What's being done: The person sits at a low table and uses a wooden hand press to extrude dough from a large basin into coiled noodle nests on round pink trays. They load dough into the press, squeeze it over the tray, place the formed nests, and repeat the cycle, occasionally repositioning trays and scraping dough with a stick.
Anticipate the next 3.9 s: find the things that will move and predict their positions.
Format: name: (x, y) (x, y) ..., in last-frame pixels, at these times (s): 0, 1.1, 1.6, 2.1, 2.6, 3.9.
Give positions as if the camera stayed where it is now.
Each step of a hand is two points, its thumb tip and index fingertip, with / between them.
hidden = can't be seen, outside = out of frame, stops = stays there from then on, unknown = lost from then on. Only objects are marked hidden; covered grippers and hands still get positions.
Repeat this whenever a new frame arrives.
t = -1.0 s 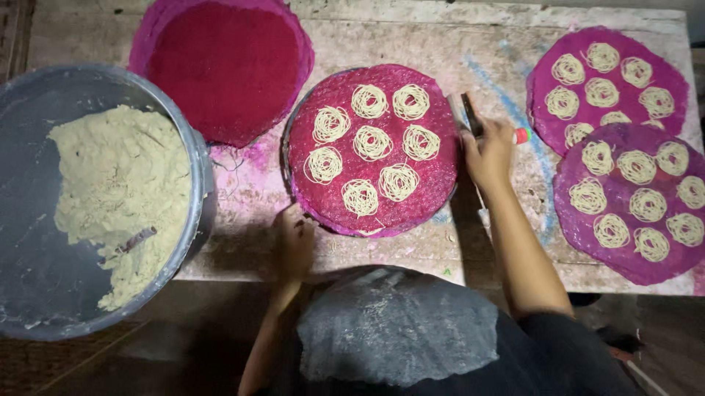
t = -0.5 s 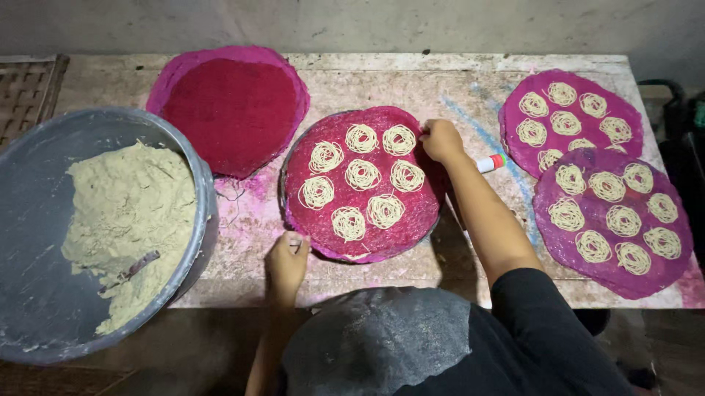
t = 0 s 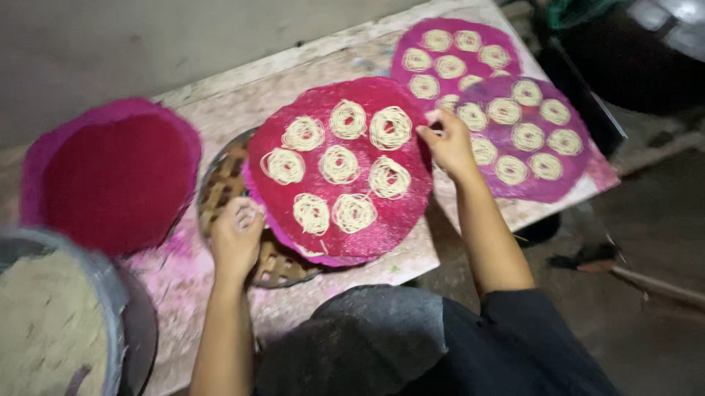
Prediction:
red mesh mat with eight noodle nests: (339, 171) (482, 166) stops
dark red mesh mat: (116, 181) (116, 181) (102, 165) (250, 173) (282, 191) (282, 188)
wooden noodle hand press: hidden (364, 142) (367, 138) (399, 113) (324, 168) (292, 196)
left hand: (263, 213)/(260, 209) (183, 181)/(163, 169) (150, 180)/(154, 175) (299, 212)/(306, 190) (223, 198)/(248, 174) (175, 206)/(205, 204)
right hand: (416, 128)/(422, 120) (378, 186)/(387, 140) (379, 171)/(404, 117) (406, 154)/(410, 128) (372, 186)/(357, 192) (321, 193)/(345, 194)

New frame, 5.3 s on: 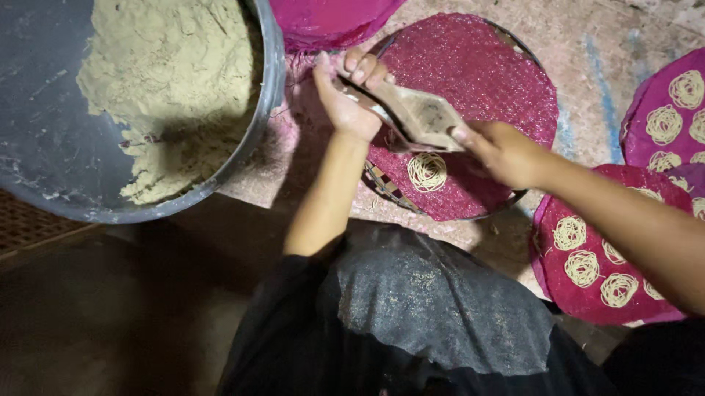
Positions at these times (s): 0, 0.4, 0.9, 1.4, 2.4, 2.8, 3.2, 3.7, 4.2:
wooden noodle hand press: (424, 119) (421, 113) (431, 89) (460, 74) (78, 182) outside (8, 130) outside outside
flat dough scraping stick: (182, 133) (182, 133) (182, 133) (182, 133) (182, 133) (182, 133) (142, 136) (182, 134) (107, 102)
left hand: (321, 51)/(348, 73) (314, 48)/(341, 68) (360, 44)/(405, 55) (365, 145)/(374, 103) outside/(19, 182) (47, 131)/(54, 117) (43, 125)/(23, 115) (33, 121)/(8, 109) outside
right hand: (455, 129)/(454, 140) (454, 125)/(453, 134) (464, 106)/(475, 119) (482, 103)/(478, 102) (246, 169)/(251, 134) (157, 71)/(107, 44) (182, 117)/(178, 109) (211, 127)/(210, 124) (151, 98)/(142, 95)

